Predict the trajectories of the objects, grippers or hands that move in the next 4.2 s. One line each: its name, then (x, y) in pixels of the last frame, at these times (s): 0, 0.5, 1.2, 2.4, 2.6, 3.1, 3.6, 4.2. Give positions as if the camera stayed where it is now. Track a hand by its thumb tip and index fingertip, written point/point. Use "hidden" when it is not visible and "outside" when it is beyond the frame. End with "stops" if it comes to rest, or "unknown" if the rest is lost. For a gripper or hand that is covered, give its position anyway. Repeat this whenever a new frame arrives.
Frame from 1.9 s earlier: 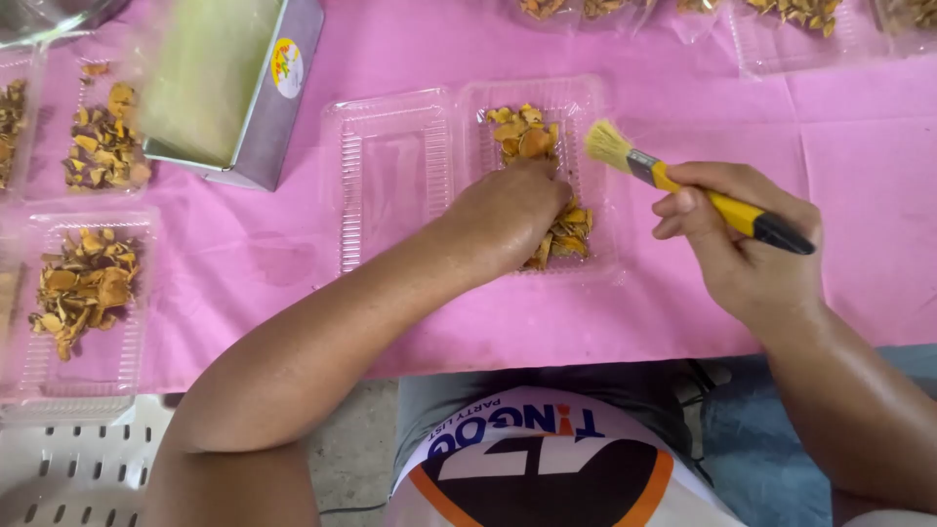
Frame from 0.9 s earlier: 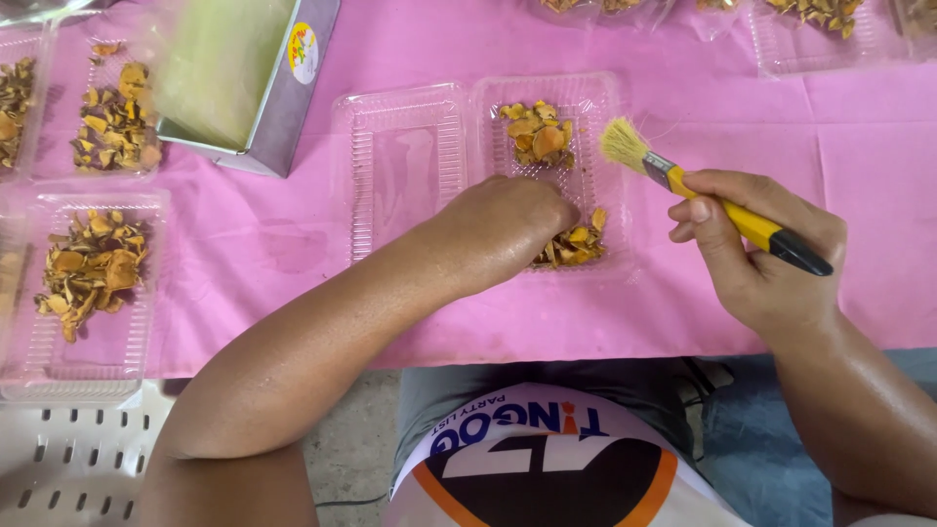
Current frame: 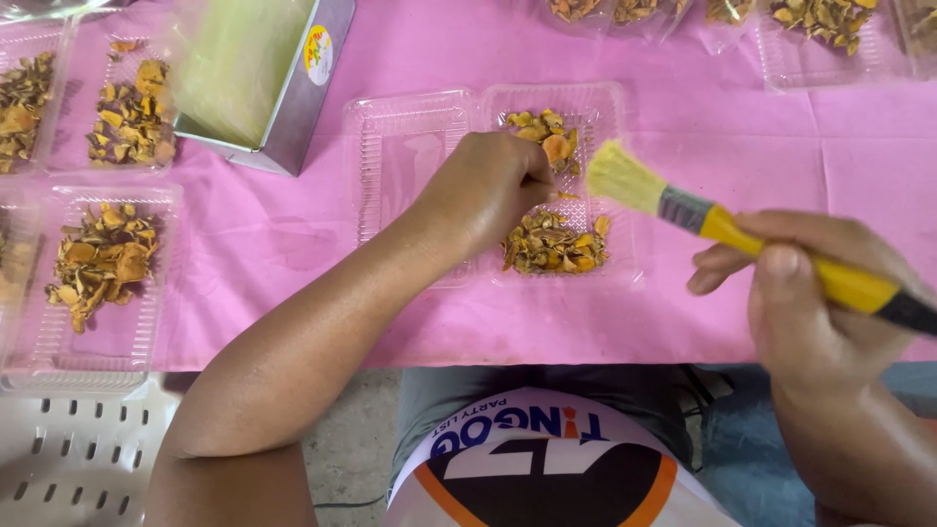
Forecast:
yellow-handled paintbrush: (764, 246) (728, 209) (766, 222) (759, 221) (754, 224) (753, 228) (724, 289) (739, 225)
thin dried turmeric sliver: (567, 195) (574, 163) hidden hidden hidden hidden hidden hidden
left hand: (552, 190)/(546, 202) (559, 173)/(548, 181) (507, 186)/(531, 191) (512, 208)/(531, 196) (496, 227)/(515, 229) (518, 245)/(535, 242) (570, 240)/(573, 249) (557, 195)/(568, 192)
right hand: (777, 255)/(755, 221) (726, 212)/(710, 187) (763, 211)/(747, 195) (755, 211)/(743, 198) (749, 213)/(735, 204) (752, 218)/(737, 204) (721, 293)/(703, 261) (742, 220)/(712, 205)

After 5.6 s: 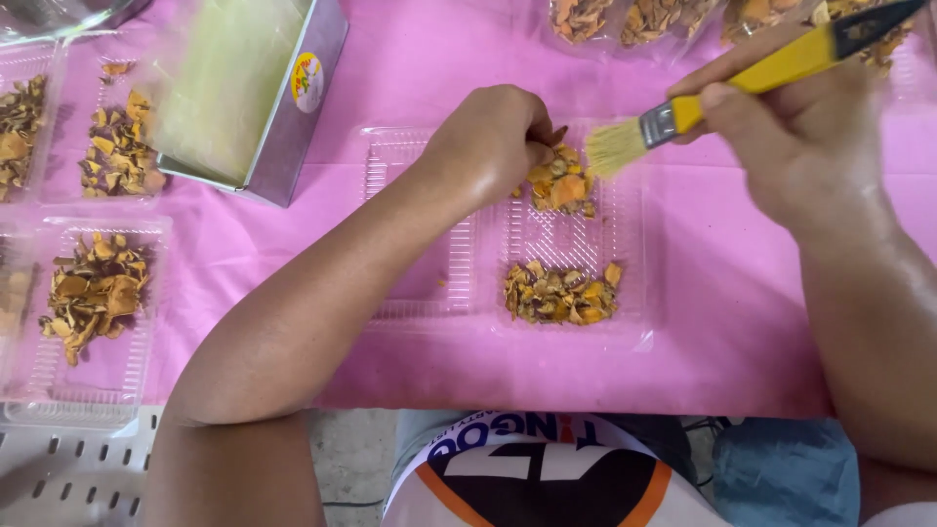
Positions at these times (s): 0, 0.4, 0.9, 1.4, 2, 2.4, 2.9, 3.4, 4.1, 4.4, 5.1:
yellow-handled paintbrush: (747, 85) (712, 100) (725, 103) (727, 108) (738, 133) (752, 148) (718, 150) (738, 119) (743, 121) (751, 128) (722, 198)
broad dried turmeric slice: hidden hidden hidden hidden hidden hidden hidden hidden hidden (550, 249) (529, 160)
left hand: (542, 153)/(549, 156) (525, 175)/(531, 203) (557, 281)/(573, 291) (575, 244)/(544, 249) (545, 149)/(541, 107) (554, 165)/(540, 84) (549, 152)/(537, 84) (576, 169)/(585, 173) (514, 284)/(523, 297) (541, 255)/(533, 265) (536, 174)/(540, 150)
right hand: (706, 83)/(686, 85) (682, 100)/(673, 99) (683, 100)/(673, 100) (678, 110)/(672, 102) (719, 126)/(711, 115) (745, 142)/(732, 132) (686, 145)/(688, 131) (706, 106)/(699, 100) (703, 112)/(699, 102) (704, 117)/(702, 104) (671, 195)/(667, 177)

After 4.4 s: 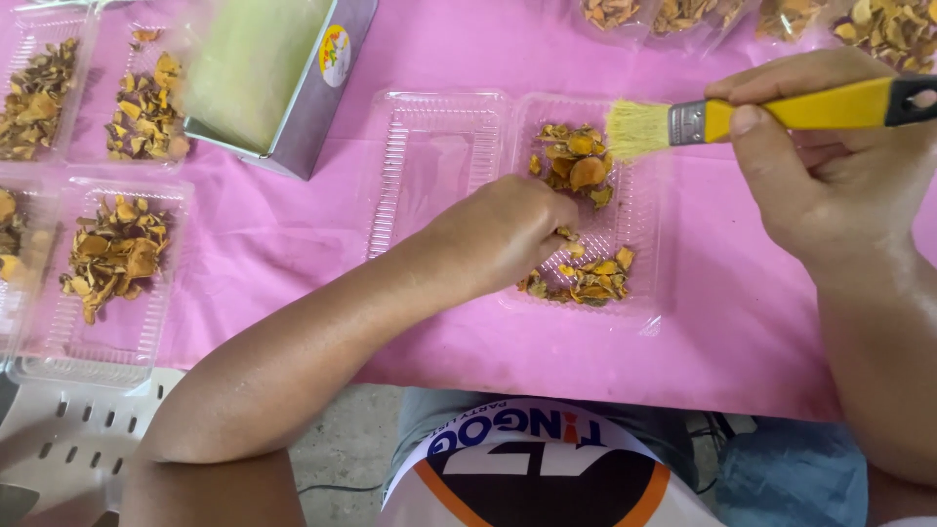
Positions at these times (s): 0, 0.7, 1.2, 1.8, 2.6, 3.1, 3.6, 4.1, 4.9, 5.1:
yellow-handled paintbrush: (783, 113) (749, 181) (826, 102) (790, 115) (824, 77) (819, 78) (817, 79) (810, 85) (804, 94) (810, 104)
broad dried turmeric slice: (567, 234) (548, 143) (564, 147) (563, 126) (578, 147) (588, 161) stops
left hand: (556, 240)/(548, 249) (557, 157)/(563, 133) (560, 159)/(573, 143) (560, 134)/(564, 121) (562, 210)/(560, 221) (579, 291)/(568, 299) (572, 299)/(564, 296) (596, 287)/(568, 304) (543, 257)/(573, 280) (572, 246)/(591, 245)
right hand: (734, 101)/(733, 88) (696, 177)/(693, 158) (844, 89)/(837, 74) (779, 98)/(769, 98) (874, 68)/(878, 102) (881, 34)/(816, 88) (839, 67)/(822, 66) (839, 69)/(811, 65) (806, 76)/(794, 69) (807, 82)/(805, 73)

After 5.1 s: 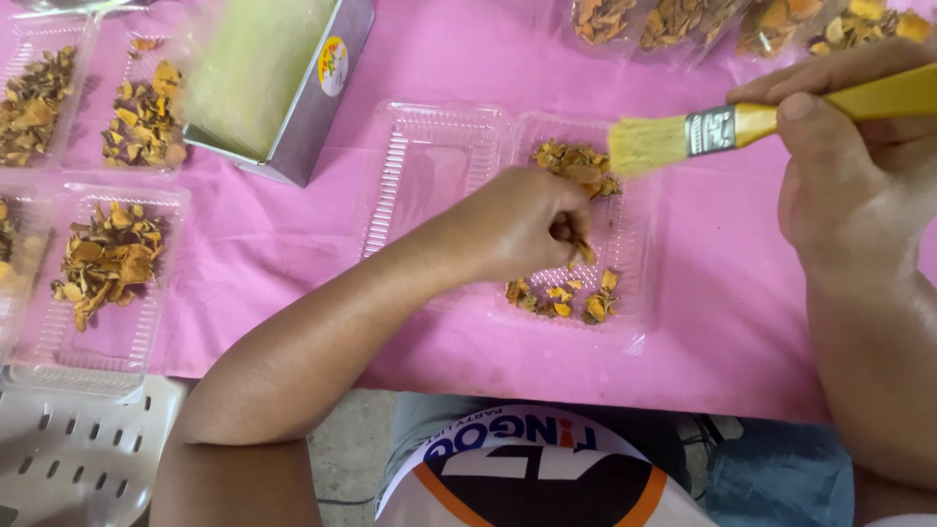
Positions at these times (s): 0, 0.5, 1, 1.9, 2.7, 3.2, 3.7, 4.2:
yellow-handled paintbrush: (791, 117) (785, 129) (798, 118) (804, 106) (768, 156) (785, 135) (806, 118) (767, 178)
left hand: (566, 252)/(585, 250) (568, 230)/(579, 228) (565, 173)/(577, 158) (542, 204)/(556, 214) (582, 205)/(577, 215) (575, 154)/(573, 162) (568, 259)/(581, 257) (593, 158)/(603, 164)
right hand: (788, 96)/(786, 88) (806, 94)/(783, 105) (759, 102)/(759, 92) (807, 82)/(775, 82) (725, 145)/(720, 128) (752, 112)/(740, 106) (793, 91)/(770, 92) (772, 142)/(761, 143)

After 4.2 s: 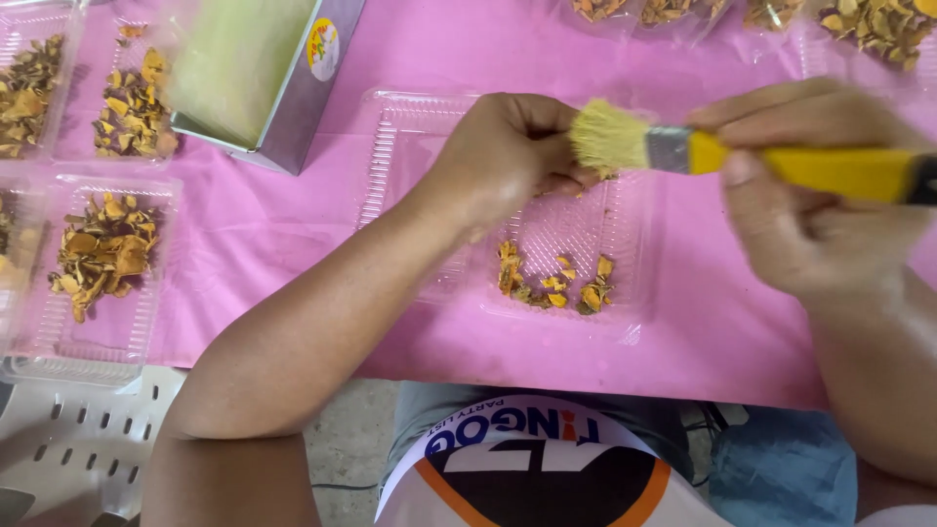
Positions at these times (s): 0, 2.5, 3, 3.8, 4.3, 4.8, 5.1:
yellow-handled paintbrush: (767, 160) hidden hidden (759, 105) (757, 110) (805, 127) (774, 155)
pinch of dried turmeric bits: hidden hidden hidden hidden hidden (563, 217) (566, 189)
left hand: (588, 142)/(598, 149) (527, 306)/(527, 301) (503, 281)/(527, 297) (518, 311)/(533, 287) (536, 311)/(543, 278) (566, 216)/(582, 189) (556, 185)/(564, 164)

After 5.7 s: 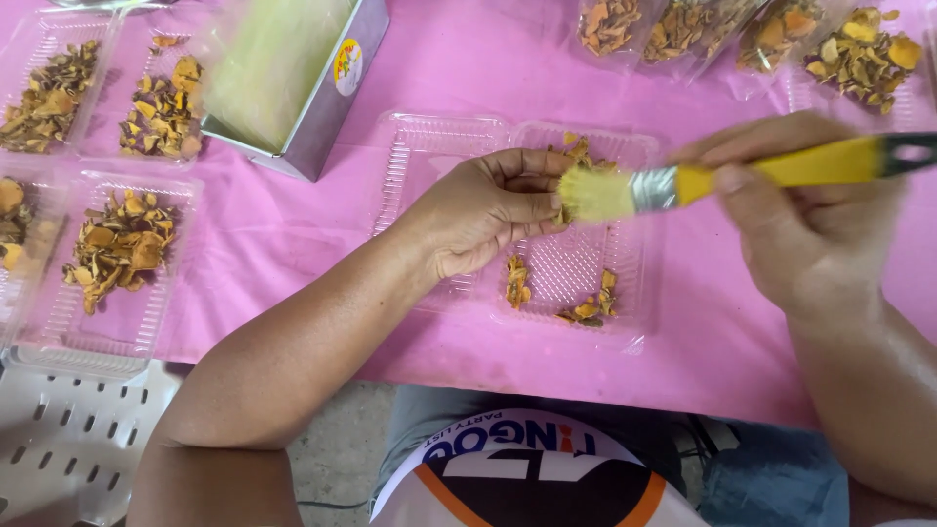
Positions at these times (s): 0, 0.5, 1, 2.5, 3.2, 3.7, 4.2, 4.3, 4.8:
yellow-handled paintbrush: (753, 174) (764, 193) (808, 127) (780, 128) (772, 129) (776, 130) (776, 131) (777, 131) (753, 187)
left hand: (555, 212)/(569, 170) (549, 213)/(566, 168) (557, 144)/(573, 131) (598, 302)/(605, 308) (611, 328)/(599, 332) (610, 320)/(613, 327) (615, 317)/(615, 324) (606, 316)/(609, 320) (577, 188)/(587, 176)
right hand: (724, 170)/(714, 156) (724, 192)/(717, 173) (800, 96)/(786, 97) (800, 107)/(753, 103) (795, 109)/(757, 98) (801, 111)/(753, 100) (795, 114)/(777, 109) (796, 113)/(781, 109) (745, 162)/(736, 159)

